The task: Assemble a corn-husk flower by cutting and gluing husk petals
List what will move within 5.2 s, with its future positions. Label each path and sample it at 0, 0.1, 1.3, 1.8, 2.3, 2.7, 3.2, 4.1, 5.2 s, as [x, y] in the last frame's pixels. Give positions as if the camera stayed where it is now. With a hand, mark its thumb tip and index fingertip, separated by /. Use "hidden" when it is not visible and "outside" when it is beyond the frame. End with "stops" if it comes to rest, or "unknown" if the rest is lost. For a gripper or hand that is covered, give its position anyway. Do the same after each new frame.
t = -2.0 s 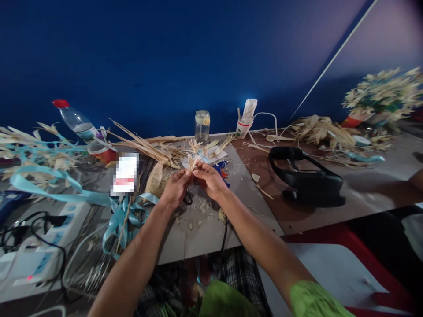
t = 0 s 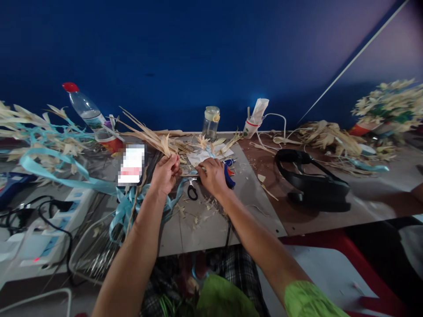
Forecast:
small corn-husk flower: [165, 146] [163, 146] [157, 146] [172, 147] [172, 148] [158, 144] [155, 145] [157, 146] [165, 151]
long dried corn-husk bundle: [148, 137] [148, 137] [148, 137] [148, 137] [148, 137] [148, 137] [148, 137] [176, 128] [209, 134]
left hand: [179, 155]/[178, 159] [175, 153]/[175, 158] [170, 152]/[171, 156] [182, 156]/[182, 159] [183, 157]/[181, 158] [173, 152]/[173, 157] [170, 152]/[170, 153] [167, 151]/[171, 154] [184, 156]/[184, 159]
right hand: [197, 167]/[198, 168] [199, 167]/[198, 162] [188, 168]/[188, 165] [195, 162]/[195, 168] [202, 160]/[199, 168] [221, 147]/[219, 145] [186, 154]/[182, 152] [185, 152]/[184, 156] [202, 155]/[197, 161]

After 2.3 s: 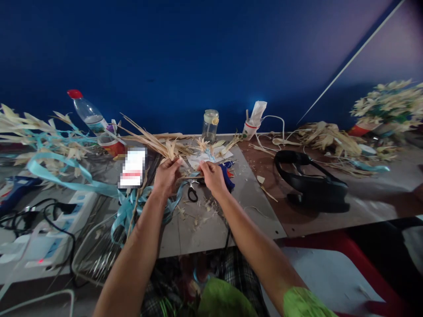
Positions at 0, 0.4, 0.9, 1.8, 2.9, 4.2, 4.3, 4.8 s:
small corn-husk flower: [172, 151] [159, 147] [155, 149] [157, 150] [165, 154] [205, 156] [169, 162] [166, 151]
long dried corn-husk bundle: [151, 143] [151, 143] [151, 143] [176, 132] [207, 138] [198, 153] [164, 152] [161, 142]
torn corn-husk section: hidden hidden hidden hidden hidden [241, 139] [267, 146] [234, 157]
left hand: [183, 160]/[181, 161] [173, 155]/[174, 159] [171, 155]/[170, 156] [168, 154]/[171, 157] [183, 159]/[184, 161] [213, 171]/[213, 177] [191, 168]/[191, 180] [188, 160]/[184, 161]
right hand: [201, 163]/[199, 170] [220, 149]/[218, 148] [186, 157]/[182, 154] [185, 155]/[184, 159] [201, 158]/[197, 164] [237, 143]/[233, 152] [270, 141]/[266, 147] unknown

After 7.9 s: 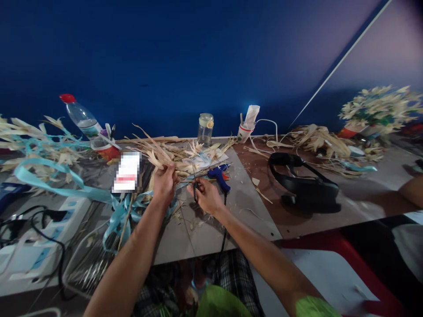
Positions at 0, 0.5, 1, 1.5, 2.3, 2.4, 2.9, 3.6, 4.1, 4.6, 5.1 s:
small corn-husk flower: [157, 160] [157, 160] [158, 160] [162, 160] [181, 164] [180, 164] [157, 162] [164, 162] [170, 162] stops
black-handled scissors: [195, 183] [195, 184] [199, 183] [201, 181] [211, 174] [211, 174] [202, 181] [193, 186] stops
torn corn-husk section: [198, 170] [198, 170] [198, 170] [198, 170] [197, 178] [197, 178] [191, 175] [188, 174] [191, 173] stops
left hand: [178, 162]/[171, 169] [177, 162]/[171, 169] [176, 162]/[169, 168] [179, 163]/[172, 170] [192, 177]/[187, 175] [192, 177]/[187, 175] [179, 165]/[172, 169] [183, 165]/[179, 170] [189, 167]/[186, 171] stops
right hand: [190, 188]/[191, 187] [192, 190]/[192, 191] [193, 188]/[194, 187] [195, 185]/[197, 179] [202, 178]/[206, 171] [202, 178]/[206, 171] [194, 188]/[197, 176] [189, 194]/[190, 186] [190, 193]/[190, 185] stops

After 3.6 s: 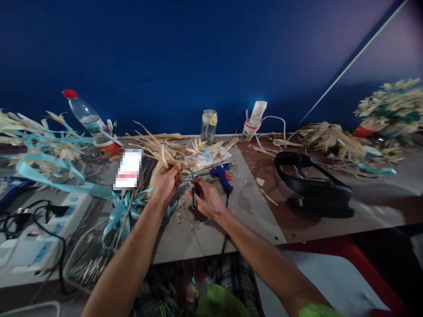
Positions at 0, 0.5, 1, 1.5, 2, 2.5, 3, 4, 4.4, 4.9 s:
black-handled scissors: [194, 186] [195, 182] [195, 182] [195, 184] [195, 183] [195, 182] [196, 182] [202, 173] [195, 193] [196, 199]
torn corn-husk section: [189, 173] [192, 172] [193, 172] [193, 172] [192, 172] [193, 172] [194, 172] [218, 160] stops
left hand: [184, 164]/[180, 168] [189, 166]/[187, 169] [191, 167]/[188, 170] [189, 165]/[188, 172] [184, 163]/[182, 169] [186, 164]/[184, 171] [187, 164]/[184, 172] [177, 164]/[176, 163] stops
right hand: [190, 194]/[191, 185] [190, 192]/[191, 184] [191, 191]/[191, 182] [193, 192]/[190, 181] [191, 191]/[190, 184] [192, 190]/[190, 186] [192, 188]/[191, 188] [198, 180]/[201, 174] [200, 201]/[194, 185] [188, 167]/[185, 165]

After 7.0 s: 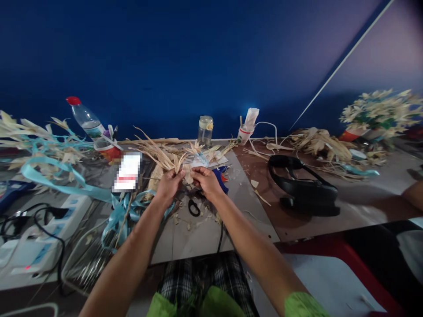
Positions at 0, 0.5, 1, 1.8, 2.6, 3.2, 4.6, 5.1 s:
right hand: [190, 173]/[192, 172] [196, 166]/[195, 172] [191, 172]/[194, 179] [204, 162]/[205, 173] [198, 170]/[200, 171] [195, 171]/[195, 176] [196, 169]/[192, 168] [197, 171]/[196, 164]

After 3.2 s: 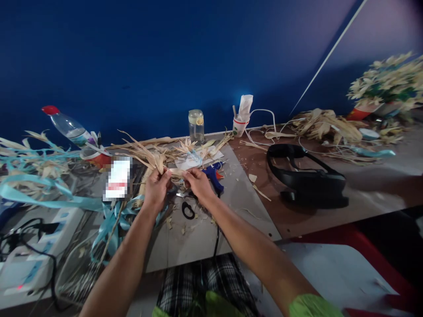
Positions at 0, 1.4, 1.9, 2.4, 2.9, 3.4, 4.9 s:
small corn-husk flower: [160, 165] [160, 164] [167, 166] [168, 168] [164, 169] [176, 167] [183, 172]
small husk petal: [176, 173] [178, 175] [180, 172] [181, 179] [176, 179] [182, 168] [187, 172]
left hand: [171, 171]/[168, 174] [172, 172]/[170, 176] [178, 174]/[178, 177] [179, 176]/[177, 179] [175, 175]/[172, 180] [176, 175]/[181, 176] [181, 178]/[178, 178]
right hand: [184, 172]/[185, 178] [185, 171]/[182, 169] [187, 172]/[186, 165] [186, 174]/[186, 165] [186, 170]/[184, 167] [186, 171]/[187, 174] [191, 168]/[194, 170]

